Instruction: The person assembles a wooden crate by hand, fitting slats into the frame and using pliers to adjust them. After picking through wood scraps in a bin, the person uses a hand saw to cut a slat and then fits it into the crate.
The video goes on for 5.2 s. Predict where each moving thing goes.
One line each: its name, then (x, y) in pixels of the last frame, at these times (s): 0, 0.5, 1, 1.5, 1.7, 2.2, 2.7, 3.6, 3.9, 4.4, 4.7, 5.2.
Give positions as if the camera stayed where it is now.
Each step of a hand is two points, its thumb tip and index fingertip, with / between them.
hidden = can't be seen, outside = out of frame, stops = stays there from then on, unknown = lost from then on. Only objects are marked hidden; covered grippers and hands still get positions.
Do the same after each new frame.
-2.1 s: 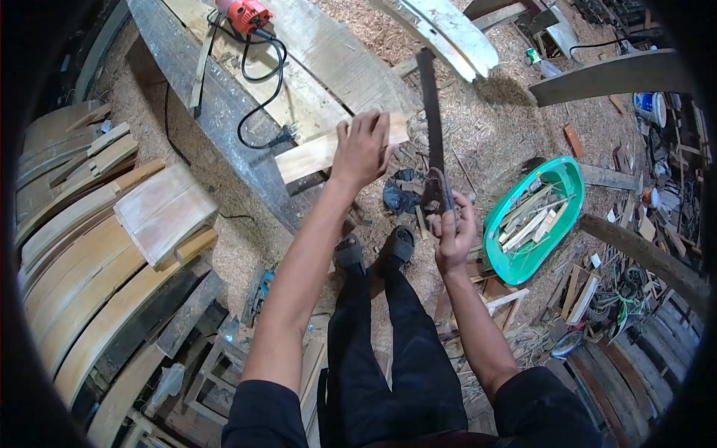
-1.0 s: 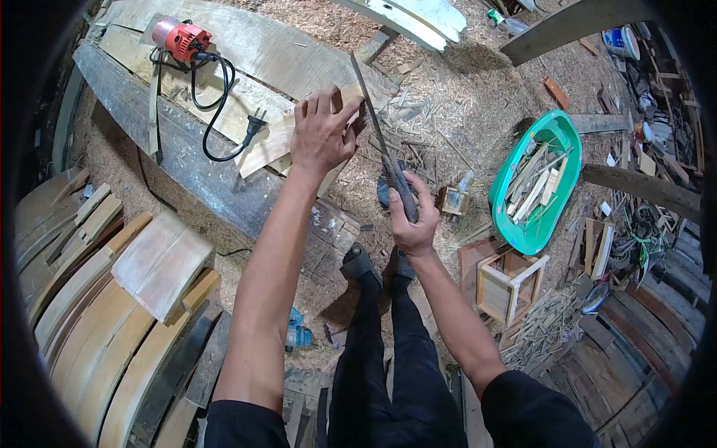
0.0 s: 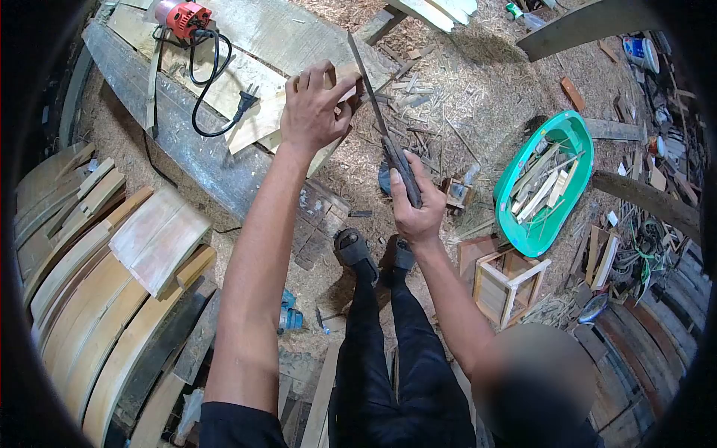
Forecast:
hand saw: (381, 123) (378, 117) (376, 111) (375, 112) (373, 104) (378, 118) (372, 105) (376, 112) (372, 105) (375, 111) (376, 111) (376, 103)
left hand: (342, 104)/(358, 74) (340, 105)/(356, 73) (341, 105)/(358, 73) (340, 105)/(357, 73) (342, 107)/(357, 75) (352, 97)/(335, 62) (351, 99)/(339, 64) stops
right hand: (396, 174)/(409, 152) (392, 170)/(403, 146) (389, 165)/(401, 141) (387, 169)/(399, 143) (387, 159)/(399, 134) (390, 170)/(402, 147) (387, 159)/(399, 135) (391, 164)/(401, 140) (387, 160)/(396, 136) (388, 160)/(399, 131) (388, 169)/(400, 146) (390, 157)/(401, 133)

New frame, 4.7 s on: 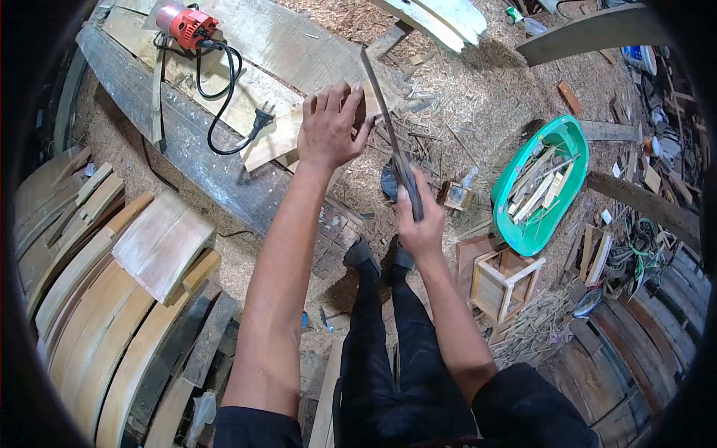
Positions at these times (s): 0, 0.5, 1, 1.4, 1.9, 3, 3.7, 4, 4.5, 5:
hand saw: (392, 134) (392, 127) (391, 128) (391, 127) (397, 138) (384, 106) (387, 117) (386, 110) (439, 137) hidden
pale wooden slat: (309, 124) (310, 124) (310, 125) (309, 125) (310, 124) (309, 125) (309, 125) (310, 125) (309, 142) (585, 389)
left hand: (368, 120)/(360, 89) (366, 119)/(358, 89) (367, 120)/(360, 90) (366, 118)/(359, 87) (366, 118)/(360, 88) (366, 121)/(360, 88) (366, 118)/(358, 85) (366, 116)/(357, 85) (363, 121)/(349, 85) (564, 383)/(633, 334)
right hand: (404, 190)/(413, 167) (405, 179)/(414, 156) (409, 182)/(417, 156) (406, 178)/(415, 154) (410, 188)/(417, 162) (398, 157)/(406, 134) (405, 172)/(413, 146) (404, 158)/(411, 136) (433, 184)/(434, 169) (645, 385)/(630, 356)

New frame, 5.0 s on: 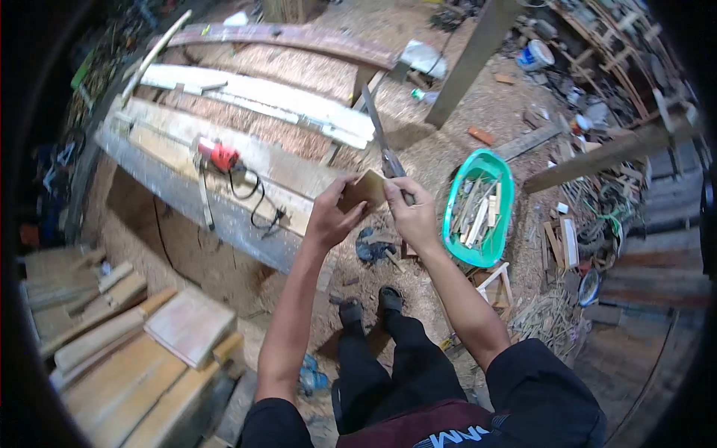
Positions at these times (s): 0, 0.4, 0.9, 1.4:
hand saw: (383, 146) (582, 271) (604, 362) hidden
pale wooden slat: (361, 193) (519, 246) (595, 330) (510, 340)
left hand: (369, 203)/(359, 177) (407, 227)/(406, 203) (577, 306)/(573, 272) (493, 327)/(498, 305)
right hand: (387, 185)/(385, 187) (606, 255)/(593, 258) (605, 359)/(606, 354) (519, 363)/(521, 363)

